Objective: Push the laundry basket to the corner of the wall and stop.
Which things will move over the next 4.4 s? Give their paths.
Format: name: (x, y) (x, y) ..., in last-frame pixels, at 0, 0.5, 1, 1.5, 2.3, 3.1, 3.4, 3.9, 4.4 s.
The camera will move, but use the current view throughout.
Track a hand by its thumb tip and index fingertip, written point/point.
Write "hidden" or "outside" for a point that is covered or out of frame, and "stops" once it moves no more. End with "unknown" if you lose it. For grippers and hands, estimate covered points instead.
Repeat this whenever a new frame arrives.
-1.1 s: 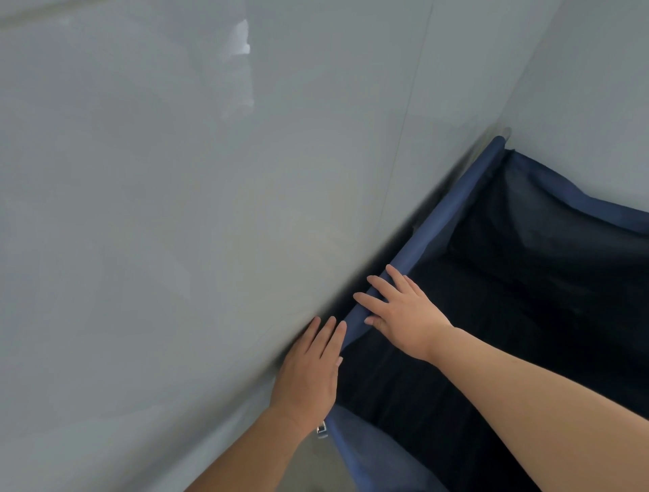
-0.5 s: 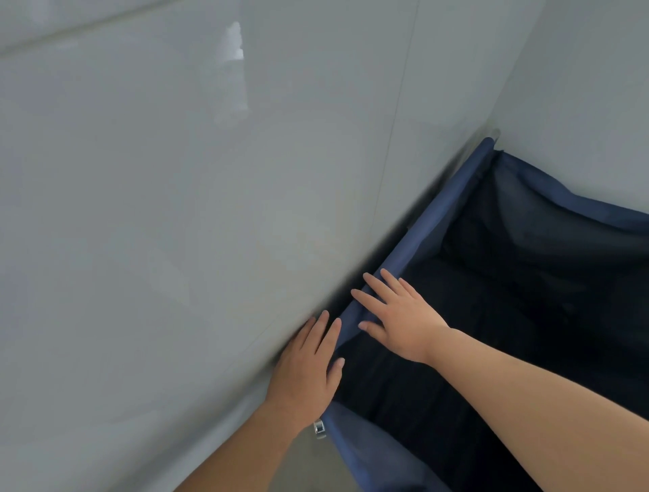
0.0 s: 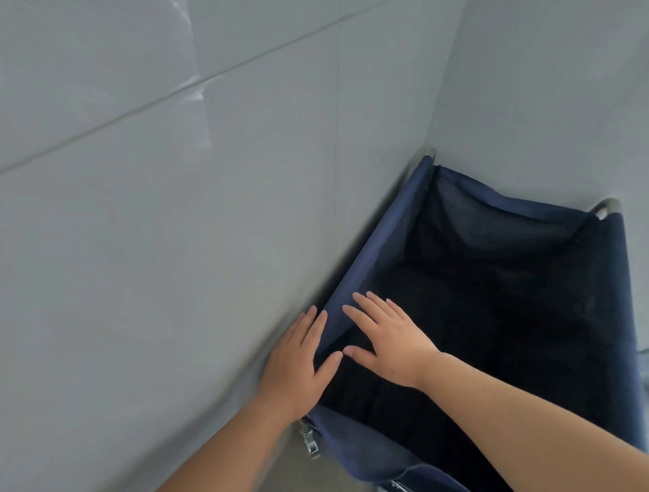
navy fabric laundry cart: (477, 320) (492, 353) (483, 363) (478, 353) (468, 350) stops
left hand: (336, 352)/(322, 309) (355, 370)/(343, 322) (356, 399)/(353, 351) (353, 401)/(362, 359) (345, 407)/(358, 367) (344, 414)/(355, 368) (345, 414)/(357, 369) (344, 412)/(354, 367) (341, 416)/(351, 372)
right hand: (345, 347)/(345, 302) (405, 390)/(409, 328) (485, 475)/(495, 406) outside/(539, 459) outside/(546, 491) outside outside outside outside

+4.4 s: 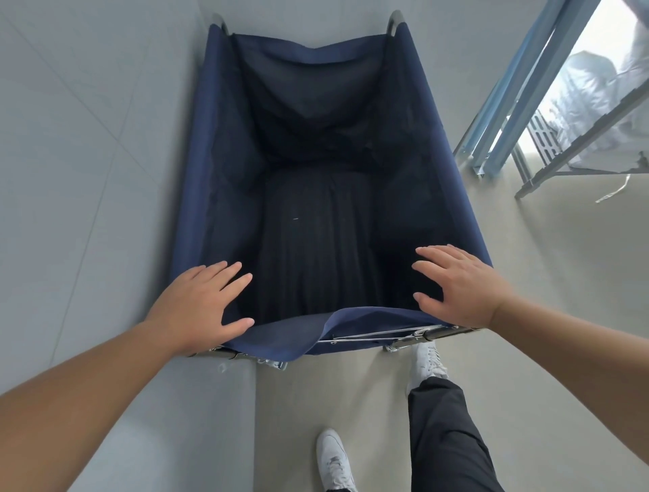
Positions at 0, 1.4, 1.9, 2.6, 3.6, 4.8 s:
navy fabric laundry cart: (319, 193) (323, 190) (329, 190) stops
left hand: (247, 318)/(241, 279) (248, 315)/(245, 270) stops

